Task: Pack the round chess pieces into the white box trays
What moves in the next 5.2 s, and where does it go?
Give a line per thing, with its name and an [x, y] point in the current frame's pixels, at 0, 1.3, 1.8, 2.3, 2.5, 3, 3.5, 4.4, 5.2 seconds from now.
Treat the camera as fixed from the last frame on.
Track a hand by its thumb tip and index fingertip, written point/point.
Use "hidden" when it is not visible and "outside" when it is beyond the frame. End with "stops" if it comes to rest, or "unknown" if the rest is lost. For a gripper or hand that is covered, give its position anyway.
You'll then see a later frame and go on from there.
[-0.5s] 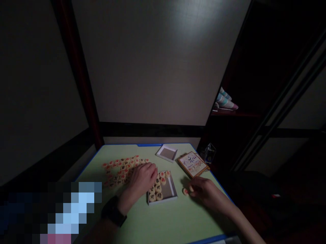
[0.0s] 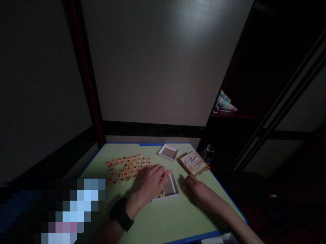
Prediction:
round wooden chess piece with red character: hidden [167, 173] [163, 165] [164, 171] [164, 173] [165, 179] [165, 179] [165, 179] hidden
round wooden chess piece with red character: [186, 186] hidden [171, 173] hidden hidden hidden [170, 177] [171, 178] hidden
left hand: [166, 172]/[165, 178] [168, 171]/[168, 171] [165, 166]/[165, 165] [162, 171]/[162, 176] [162, 172]/[162, 176] [162, 172]/[161, 177] [169, 187]/[166, 167] [166, 189]/[166, 171] [149, 183]/[147, 182]
right hand: [189, 188]/[186, 192] [166, 176]/[165, 168] [173, 175]/[169, 172] [171, 180]/[167, 180] [171, 178]/[168, 180] [174, 182]/[168, 178] [173, 186]/[164, 169] [172, 183]/[164, 169] [169, 194]/[168, 196]

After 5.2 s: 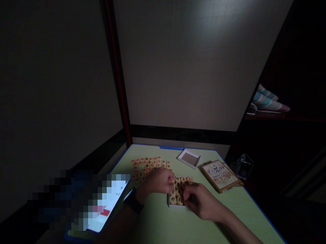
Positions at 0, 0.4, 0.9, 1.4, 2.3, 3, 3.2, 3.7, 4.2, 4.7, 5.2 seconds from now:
left hand: [168, 187]/[166, 185] [167, 181]/[166, 180] [127, 162]/[134, 157] unknown
right hand: [188, 203]/[187, 205] [186, 201]/[187, 203] [188, 179]/[191, 187] stops

